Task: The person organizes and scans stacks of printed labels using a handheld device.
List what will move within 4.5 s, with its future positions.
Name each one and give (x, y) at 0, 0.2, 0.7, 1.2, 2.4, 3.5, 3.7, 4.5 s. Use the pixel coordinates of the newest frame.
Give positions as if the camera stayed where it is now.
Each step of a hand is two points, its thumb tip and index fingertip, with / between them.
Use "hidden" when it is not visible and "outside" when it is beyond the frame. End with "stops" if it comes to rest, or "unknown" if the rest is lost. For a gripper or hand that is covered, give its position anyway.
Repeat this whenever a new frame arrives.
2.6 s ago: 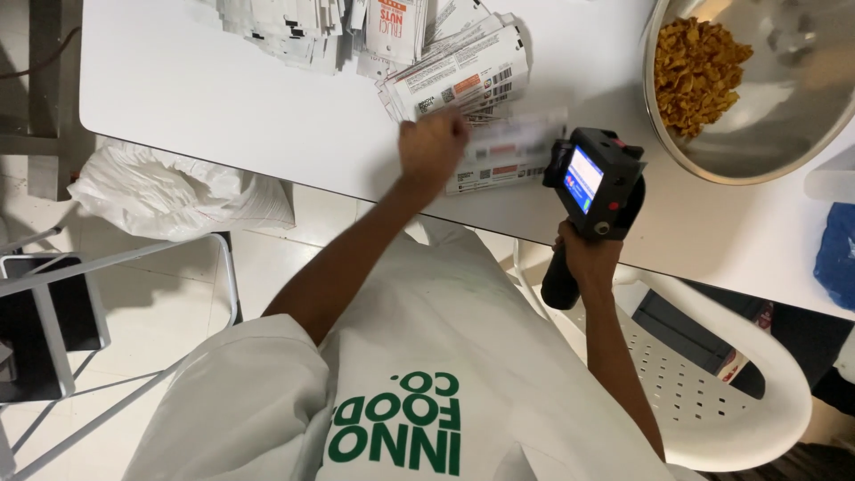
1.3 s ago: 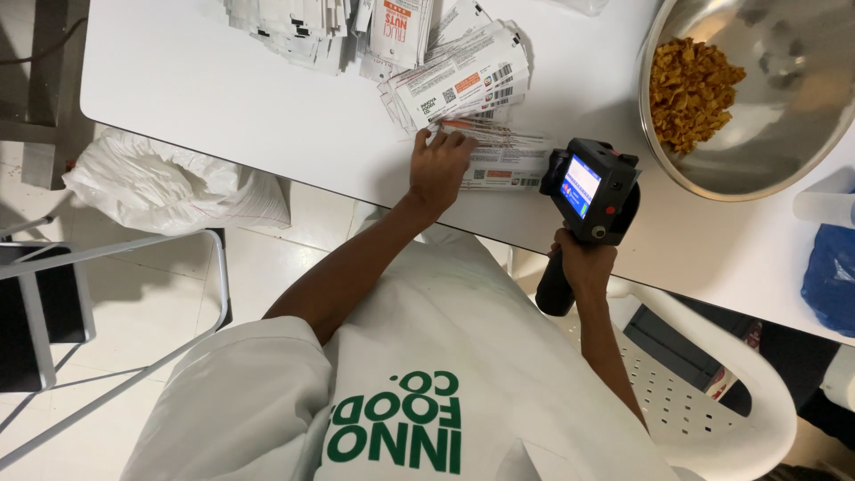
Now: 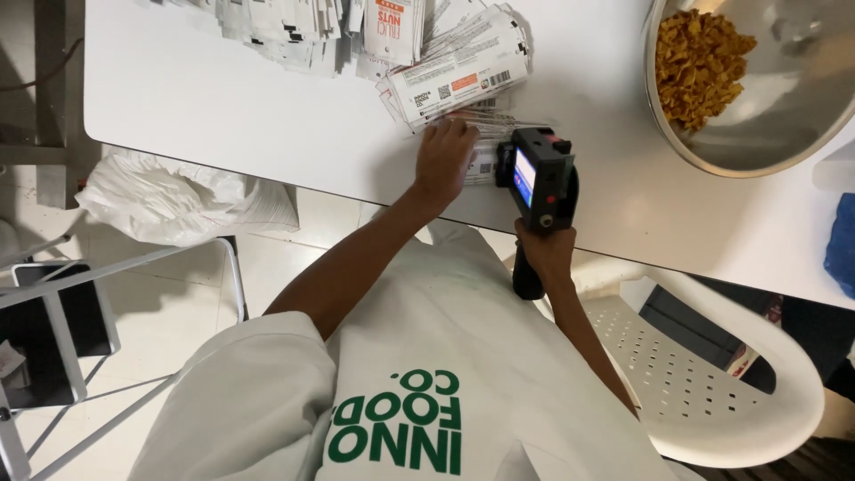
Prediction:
black handheld inkjet printer: (538, 180) (578, 183) (587, 191) (581, 183) (541, 181) (581, 185) (539, 177) (573, 175)
white printed label: hidden (493, 157) (497, 109) (456, 72) hidden hidden hidden hidden
white printed label: hidden hidden hidden hidden hidden (499, 106) (461, 54) hidden
left hand: (471, 154)/(474, 139) (468, 151)/(470, 141) (433, 111)/(445, 99) (470, 154)/(467, 151) (474, 143)/(475, 124) (450, 99)/(449, 92) (483, 146)/(480, 128) (469, 148)/(475, 139)
right hand: (519, 226)/(524, 228) (548, 226)/(550, 227) (553, 232)/(564, 228) (548, 225)/(551, 229) (520, 229)/(524, 230) (547, 228)/(557, 222) (516, 224)/(518, 228) (540, 221)/(543, 228)

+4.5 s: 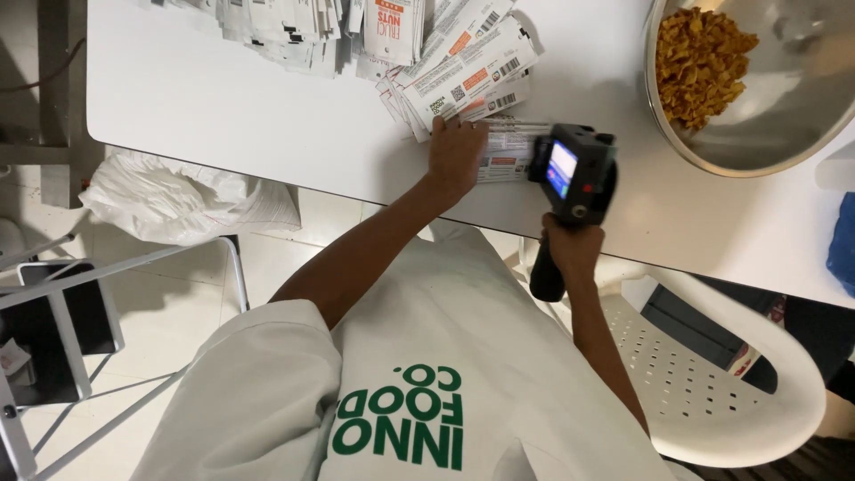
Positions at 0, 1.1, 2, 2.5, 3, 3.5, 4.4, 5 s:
black handheld inkjet printer: (576, 175) (603, 191) (624, 186) (637, 197) (627, 244) (553, 173) (619, 155) (627, 158)
neat stack of printed labels: (498, 154) (503, 154) (508, 150) (517, 176) (513, 174) (495, 178) (512, 171) (515, 171)
fanned pile of printed labels: (461, 71) (461, 71) (492, 40) (481, 58) stops
left hand: (471, 148)/(478, 139) (469, 155)/(468, 146) (544, 63)/outside (484, 211)/(526, 145) (507, 205)/(483, 143) (483, 181)/(474, 169) (482, 180)/(479, 174) (484, 193)/(483, 184)
right hand: (542, 221)/(545, 229) (560, 234)/(563, 233) (593, 238)/(601, 229) (599, 246)/(601, 242) (582, 286)/(586, 283) (549, 224)/(556, 223) (590, 211)/(598, 217) (595, 215)/(604, 216)

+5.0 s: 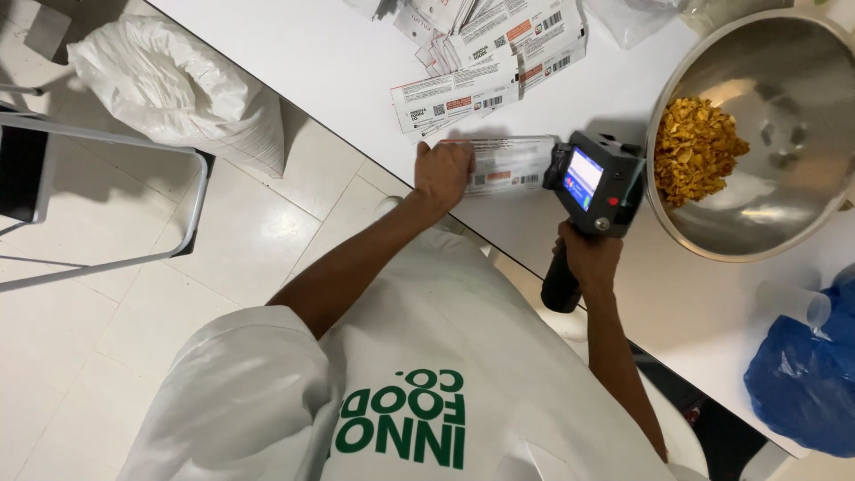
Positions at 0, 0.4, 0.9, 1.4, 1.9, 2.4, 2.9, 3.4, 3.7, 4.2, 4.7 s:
black handheld inkjet printer: (598, 186) (548, 181) (533, 179) (534, 179) (539, 182) (544, 180) (560, 183) (581, 185) (579, 183) (532, 185) (553, 186)
white printed label: hidden hidden hidden hidden (483, 168) (459, 116) hidden hidden hidden hidden hidden
white printed label: hidden hidden hidden hidden hidden hidden (479, 105) (454, 107) hidden hidden hidden
white printed label: hidden hidden hidden hidden hidden hidden hidden hidden hidden (481, 170) (471, 109)
left hand: (461, 179)/(463, 169) (458, 173)/(462, 157) (454, 176)/(461, 153) (458, 169)/(461, 151) (460, 178)/(462, 150) (455, 163)/(453, 131) (450, 148)/(447, 121) (451, 155)/(454, 141) (457, 183)/(462, 172) (460, 176)/(461, 157) (453, 148)/(450, 126)
right hand: (554, 230)/(561, 235) (525, 230)/(529, 235) (516, 230)/(520, 233) (517, 229)/(520, 235) (518, 235)/(520, 240) (520, 231)/(524, 236) (531, 231)/(535, 238) (550, 232)/(553, 233) (542, 232)/(546, 232) (517, 234)/(520, 240) (523, 234)/(532, 240)

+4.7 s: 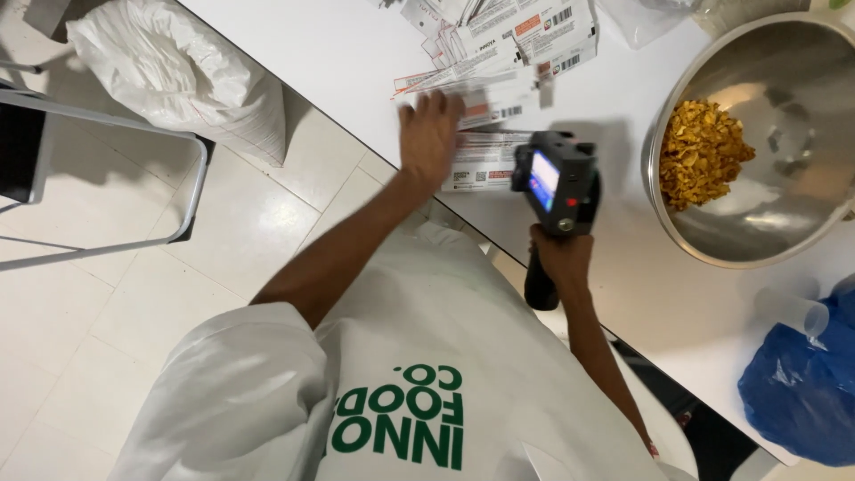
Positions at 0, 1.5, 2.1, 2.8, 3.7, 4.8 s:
black handheld inkjet printer: (558, 184) (556, 185) (553, 182) (601, 191) (585, 197) (570, 183)
left hand: (458, 142)/(456, 119) (457, 116)/(453, 93) (460, 144)/(460, 120) (451, 146)/(456, 145) (453, 132)/(452, 124) (462, 170)/(465, 154)
right hand: (526, 232)/(535, 238) (525, 230)/(532, 234) (521, 227)/(528, 234) (550, 232)/(557, 230) (545, 236)/(551, 234) (539, 228)/(542, 233)

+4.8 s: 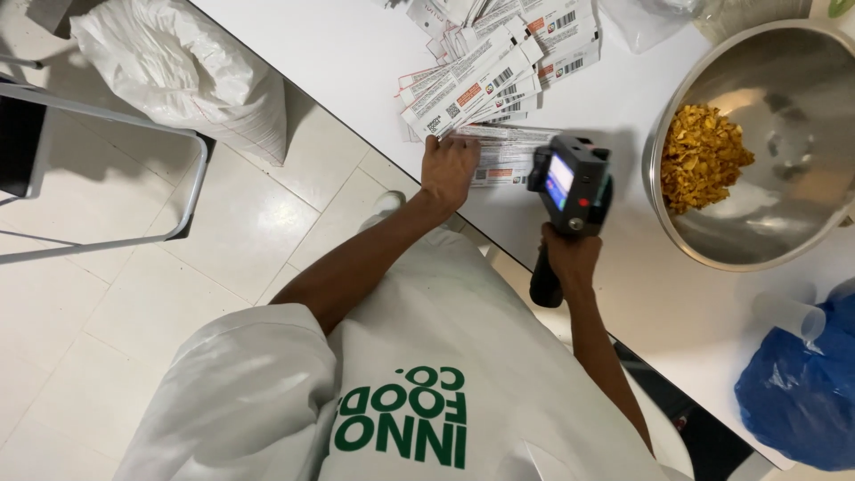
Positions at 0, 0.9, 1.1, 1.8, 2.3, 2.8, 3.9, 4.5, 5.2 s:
black handheld inkjet printer: (573, 186) (597, 190) (572, 187) (549, 182) (594, 188) (537, 181) (590, 181) (551, 174) (583, 182)
white printed label: hidden (506, 157) (485, 95) (470, 82) hidden hidden hidden hidden hidden
white printed label: hidden hidden hidden hidden hidden hidden hidden (494, 153) (492, 100)
left hand: (465, 171)/(470, 155) (460, 167)/(469, 161) (449, 124)/(451, 94) (467, 157)/(472, 131) (458, 166)/(468, 157) (466, 167)/(467, 139) (458, 163)/(465, 158) (460, 164)/(466, 149) (446, 123)/(448, 107)
right hand: (542, 230)/(545, 234) (552, 232)/(556, 233) (540, 233)/(546, 228) (516, 227)/(524, 236) (552, 232)/(554, 237) (513, 227)/(517, 232) (552, 226)/(553, 233) (525, 220)/(526, 226) (543, 228)/(547, 231)

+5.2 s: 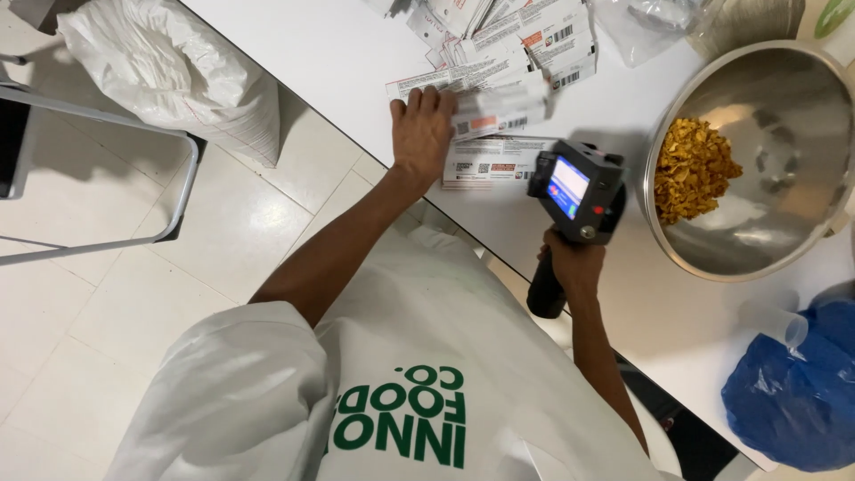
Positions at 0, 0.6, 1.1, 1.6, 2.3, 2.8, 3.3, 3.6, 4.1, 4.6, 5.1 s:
black handheld inkjet printer: (581, 192) (587, 191) (595, 207) (602, 216) (590, 231) (538, 204) (560, 208) (561, 209) (548, 205) (542, 203) (534, 203)
fanned pile of printed labels: (500, 67) (500, 67) (501, 76) (529, 49) (532, 71) stops
white printed label: (492, 108) (473, 103) hidden hidden hidden hidden hidden hidden hidden hidden hidden
white printed label: hidden hidden hidden hidden hidden (489, 174) (509, 107) (490, 116) hidden hidden hidden
left hand: (446, 131)/(449, 115) (464, 173)/(470, 167) (459, 139)/(424, 77) (498, 89)/(481, 30) (481, 198)/(496, 139) (477, 177)/(477, 167) (477, 138)/(481, 109) (469, 177)/(471, 170) (465, 181)/(470, 166) (467, 172)/(471, 158) (464, 183)/(473, 158)
right hand: (541, 237)/(546, 240) (549, 236)/(551, 242) (557, 254)/(561, 243) (563, 259)/(565, 249) (545, 266)/(545, 271) (508, 246)/(509, 251) (528, 252)/(530, 253) (530, 249)/(532, 259) (520, 246)/(520, 254) (513, 245)/(513, 251) (508, 247)/(509, 255)

